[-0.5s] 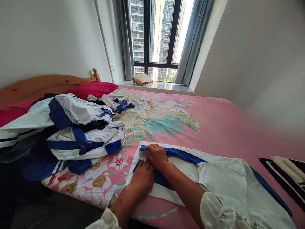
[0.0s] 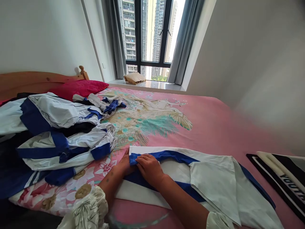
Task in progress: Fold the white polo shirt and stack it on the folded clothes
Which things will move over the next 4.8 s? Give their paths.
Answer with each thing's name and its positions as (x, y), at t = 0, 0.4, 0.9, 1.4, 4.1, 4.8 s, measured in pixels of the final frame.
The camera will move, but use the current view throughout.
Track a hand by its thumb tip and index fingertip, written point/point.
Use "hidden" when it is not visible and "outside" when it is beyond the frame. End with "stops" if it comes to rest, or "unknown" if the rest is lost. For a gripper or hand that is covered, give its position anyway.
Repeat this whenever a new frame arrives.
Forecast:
white polo shirt with blue collar: (200, 181) (198, 183) (196, 184) (199, 185) (226, 176) (218, 177)
left hand: (137, 162)/(142, 155) (129, 152)/(131, 147) (141, 159)/(141, 152) (120, 164)/(122, 156) (242, 190)/(230, 169) (238, 183)/(231, 170)
right hand: (138, 164)/(134, 161) (163, 165)/(158, 157) (175, 159)/(170, 157) (154, 164)/(155, 153) outside/(282, 175) outside/(290, 225)

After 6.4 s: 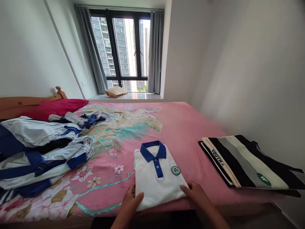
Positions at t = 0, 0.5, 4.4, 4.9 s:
white polo shirt with blue collar: (158, 176) (159, 183) stops
left hand: (144, 192)/(141, 183) (136, 174)/(138, 176) (137, 171)/(131, 179) (138, 176)/(131, 186)
right hand: (182, 185)/(182, 187) (190, 171)/(189, 174) unknown

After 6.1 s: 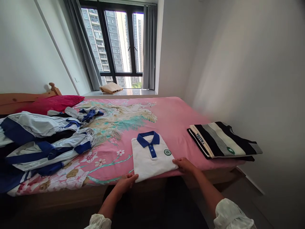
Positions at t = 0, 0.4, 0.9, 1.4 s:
left hand: (138, 173)/(133, 181) (138, 175)/(133, 182) (141, 173)/(136, 178) (137, 173)/(133, 174)
right hand: (172, 160)/(176, 164) (175, 162)/(180, 167) (173, 160)/(176, 164) (172, 167)/(172, 167)

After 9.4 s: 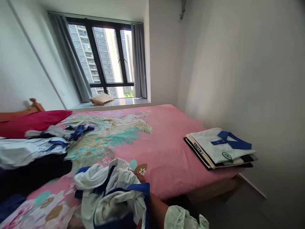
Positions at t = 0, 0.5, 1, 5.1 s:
white and blue long-sleeved top: (113, 194) outside outside (172, 207)
left hand: (132, 209)/(131, 202) outside outside (84, 148)/(78, 153)

